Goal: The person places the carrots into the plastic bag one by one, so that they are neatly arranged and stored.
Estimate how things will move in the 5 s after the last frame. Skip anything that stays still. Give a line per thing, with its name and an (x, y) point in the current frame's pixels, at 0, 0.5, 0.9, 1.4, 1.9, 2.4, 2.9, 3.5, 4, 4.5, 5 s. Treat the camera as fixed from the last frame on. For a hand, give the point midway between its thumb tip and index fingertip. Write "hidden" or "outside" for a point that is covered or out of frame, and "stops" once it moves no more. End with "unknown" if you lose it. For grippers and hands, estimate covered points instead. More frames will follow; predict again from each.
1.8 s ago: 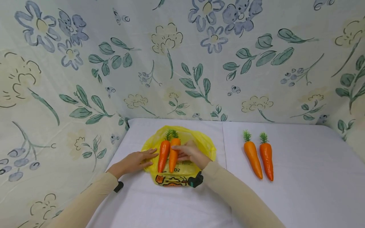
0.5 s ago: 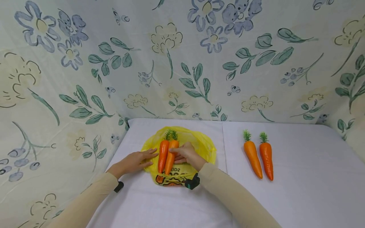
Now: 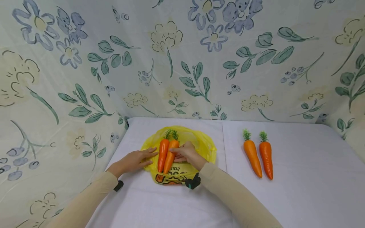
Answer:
right hand: (174, 152) (176, 151) (178, 151) (182, 149) (187, 152) (198, 153) (212, 153) (230, 150) (244, 150) (261, 146) (271, 143)

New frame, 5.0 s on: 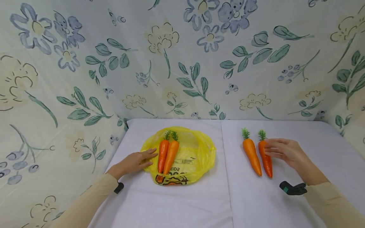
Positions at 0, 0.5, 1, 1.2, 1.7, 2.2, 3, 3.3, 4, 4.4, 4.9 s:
dark orange toy carrot: (265, 156) (265, 156) (265, 156) (265, 156) (264, 154) (263, 154) (264, 154) (266, 154) (265, 150) (263, 149) (255, 151)
right hand: (269, 141) (276, 143) (276, 145) (275, 146) (273, 146) (270, 147) (270, 148) (272, 147) (273, 143) (271, 142) (263, 142)

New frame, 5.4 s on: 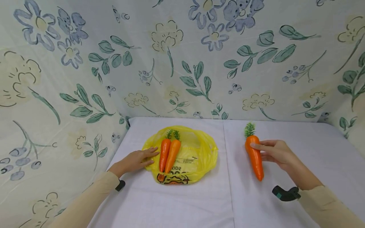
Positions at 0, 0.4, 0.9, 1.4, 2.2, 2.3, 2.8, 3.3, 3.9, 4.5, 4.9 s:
dark orange toy carrot: (254, 154) (250, 156) (242, 157) (235, 157) (222, 156) (220, 156) (213, 158) (204, 161) (199, 163) (195, 162) (192, 160)
right hand: (259, 145) (255, 146) (246, 146) (237, 147) (222, 147) (220, 147) (213, 148) (204, 152) (199, 154) (195, 154) (192, 153)

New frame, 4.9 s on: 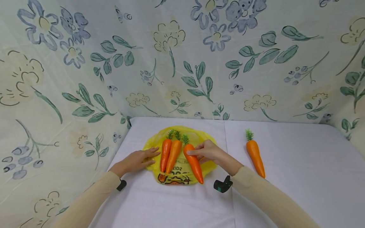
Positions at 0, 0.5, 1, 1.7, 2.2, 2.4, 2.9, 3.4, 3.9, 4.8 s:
dark orange toy carrot: (193, 160) (190, 158) (188, 156) (185, 154) stops
right hand: (193, 153) (191, 152) (189, 151) (187, 150) (186, 150) (185, 150) (185, 150) (187, 150) (187, 150) (190, 149)

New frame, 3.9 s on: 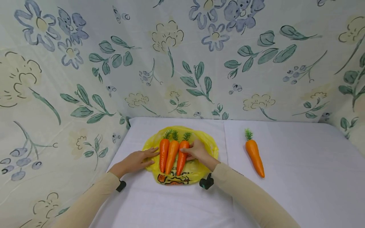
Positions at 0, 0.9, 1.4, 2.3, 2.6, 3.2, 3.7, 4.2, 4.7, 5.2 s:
right hand: (187, 150) (190, 149) (196, 147) (222, 146) (232, 144) (249, 141) (257, 143) (261, 146) (260, 148) (257, 149)

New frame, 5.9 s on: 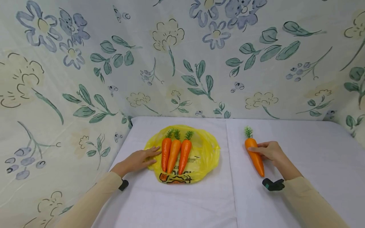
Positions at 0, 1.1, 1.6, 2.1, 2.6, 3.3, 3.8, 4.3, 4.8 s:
light orange toy carrot: (254, 154) (247, 156) (242, 160) (236, 162) (225, 166) (205, 168) (200, 164) (198, 162) (197, 160)
right hand: (258, 148) (251, 149) (245, 151) (238, 154) (225, 156) (207, 159) (202, 159) (200, 158) (200, 156)

